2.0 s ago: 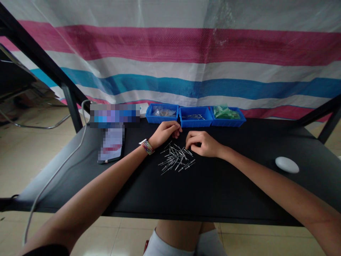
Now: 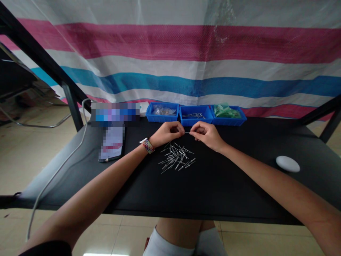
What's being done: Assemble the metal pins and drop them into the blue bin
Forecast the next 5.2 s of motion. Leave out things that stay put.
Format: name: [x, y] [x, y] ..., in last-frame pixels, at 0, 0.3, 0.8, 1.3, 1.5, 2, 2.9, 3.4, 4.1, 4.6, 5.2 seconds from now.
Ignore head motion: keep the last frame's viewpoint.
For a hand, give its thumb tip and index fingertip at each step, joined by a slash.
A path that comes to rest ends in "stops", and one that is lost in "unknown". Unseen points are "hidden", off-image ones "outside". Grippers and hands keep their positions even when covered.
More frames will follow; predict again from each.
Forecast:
thin metal pin: [187, 133] [188, 131] [187, 130] [188, 130] [189, 129] [188, 130] [188, 129] [188, 130] [188, 129] [188, 130] [198, 118]
left hand: [185, 134]/[183, 135] [185, 131]/[182, 134] [185, 128]/[182, 134] [186, 130]/[182, 134] [186, 131]/[182, 133] [186, 130]/[183, 133] [187, 130]/[183, 135] [186, 130]/[183, 136] [187, 132]/[183, 135] [186, 130]/[183, 136] [185, 127]/[183, 136]
right hand: [188, 133]/[192, 133] [190, 133]/[193, 131] [191, 132]/[194, 131] [192, 129]/[194, 131] [192, 128]/[194, 131] [191, 129]/[194, 131] [192, 129]/[193, 130] [191, 131]/[192, 130] [191, 129]/[193, 130] [190, 131]/[192, 130] [201, 120]/[203, 121]

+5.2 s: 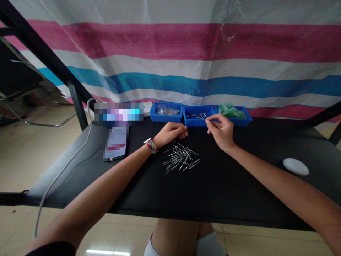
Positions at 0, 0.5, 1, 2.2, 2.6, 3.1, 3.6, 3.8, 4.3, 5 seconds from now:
thin metal pin: hidden hidden hidden [195, 139] [191, 133] [191, 131] stops
right hand: [205, 120]/[207, 122] [211, 114]/[208, 115] [187, 150]/[177, 151] [199, 138]/[196, 139] [192, 134]/[193, 135] [193, 132]/[194, 131] stops

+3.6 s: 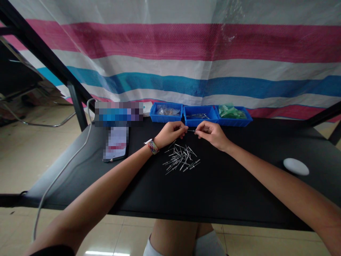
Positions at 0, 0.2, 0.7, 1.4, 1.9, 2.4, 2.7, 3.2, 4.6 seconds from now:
thin metal pin: [191, 131] [192, 130] [192, 131] [192, 130] [192, 130] [193, 130] [193, 130] [205, 112] hidden
right hand: [194, 133]/[198, 132] [195, 130]/[197, 132] [195, 130]/[198, 130] [195, 131]/[197, 131] [195, 129]/[197, 131] [195, 133]/[198, 131] [195, 131]/[198, 131] [210, 113]/[210, 114] [192, 145]/[182, 147]

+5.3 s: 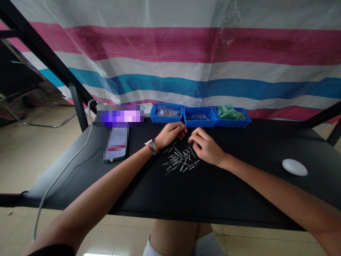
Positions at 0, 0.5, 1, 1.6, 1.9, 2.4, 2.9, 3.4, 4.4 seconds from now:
thin metal pin: [190, 145] [190, 145] [190, 131] stops
left hand: [186, 127]/[186, 133] [186, 128]/[186, 134] [187, 130]/[187, 132] [186, 134]/[186, 135] [188, 131]/[186, 136] [188, 131]/[187, 136] [189, 130]/[188, 137] stops
right hand: [196, 142]/[188, 145] [194, 138]/[191, 142] [193, 133]/[195, 133] [192, 133]/[195, 132] [193, 132]/[197, 132] [194, 130]/[196, 134] [194, 130]/[196, 132] stops

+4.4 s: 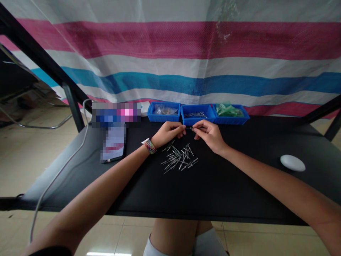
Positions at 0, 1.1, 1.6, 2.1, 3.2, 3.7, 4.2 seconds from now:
thin metal pin: [189, 128] [189, 129] [190, 129] [189, 129] [190, 129] [199, 112] hidden
right hand: [191, 129]/[194, 128] [191, 129]/[194, 129] [193, 127]/[194, 130] [191, 130]/[193, 129] [192, 130]/[194, 129] [203, 114]/[203, 113] [194, 137]/[191, 141]

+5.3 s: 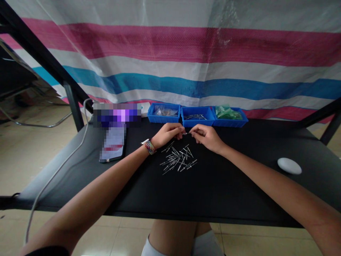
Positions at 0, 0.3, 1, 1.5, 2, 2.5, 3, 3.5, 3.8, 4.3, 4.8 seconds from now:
thin metal pin: [187, 133] [189, 132] [191, 130] [190, 130] [190, 129] [190, 129] [190, 129] [190, 127] [189, 128] [189, 128] [199, 111]
right hand: [190, 134]/[190, 134] [191, 131]/[192, 134] [193, 130]/[196, 129] [194, 129]/[195, 129] [193, 130]/[195, 130] [193, 128]/[195, 130] [193, 130]/[195, 131] [193, 128]/[194, 134] [193, 128]/[193, 133] [192, 132]/[193, 132] [205, 112]/[201, 117]

